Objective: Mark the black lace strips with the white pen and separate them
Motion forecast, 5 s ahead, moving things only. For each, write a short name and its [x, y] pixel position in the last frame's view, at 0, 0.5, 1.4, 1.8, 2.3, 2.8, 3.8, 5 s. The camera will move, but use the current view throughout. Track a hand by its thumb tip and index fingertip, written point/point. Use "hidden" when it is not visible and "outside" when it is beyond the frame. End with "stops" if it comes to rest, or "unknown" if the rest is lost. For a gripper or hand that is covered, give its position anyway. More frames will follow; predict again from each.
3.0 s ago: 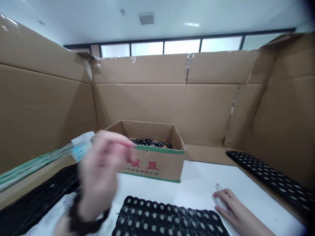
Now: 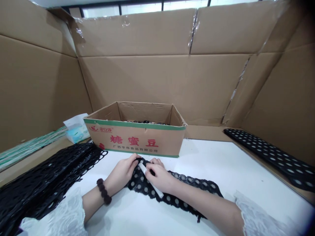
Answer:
white pen: [151, 180] [152, 176] [152, 178] [150, 172] [152, 181] stops

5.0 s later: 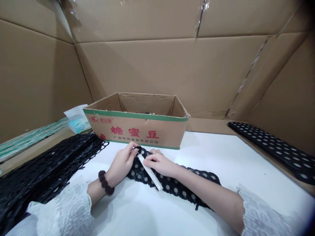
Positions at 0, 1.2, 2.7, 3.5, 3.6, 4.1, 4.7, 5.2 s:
left hand: [138, 149]/[140, 149] [137, 149]/[138, 149] [136, 152]/[139, 151] [136, 153]/[139, 156] [137, 156]/[141, 154] [135, 151]/[137, 153] [135, 151]/[136, 156] [137, 155]/[140, 153]

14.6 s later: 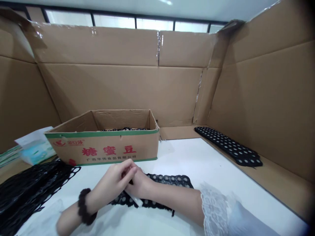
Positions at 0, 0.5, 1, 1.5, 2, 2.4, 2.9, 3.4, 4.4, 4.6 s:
black lace strip: [153, 191] [150, 191] [162, 193] [163, 191] [163, 195] stops
white pen: [134, 195] [136, 189] [147, 194] [146, 195] [148, 196] [146, 193] [145, 195] [148, 193] stops
left hand: [133, 170]/[132, 175] [117, 168]/[123, 167] [125, 183]/[135, 176] [126, 186]/[138, 170] [125, 187]/[138, 172] [127, 176]/[130, 174] [122, 179]/[126, 178] [123, 176]/[125, 175] [129, 170]/[128, 173] [129, 169]/[129, 172]
right hand: [123, 182]/[121, 182] [129, 179]/[137, 184] [140, 183]/[148, 189] [139, 184]/[148, 190] [140, 185]/[148, 190] [139, 183]/[148, 189] [137, 184]/[147, 191] [139, 181]/[148, 189] stops

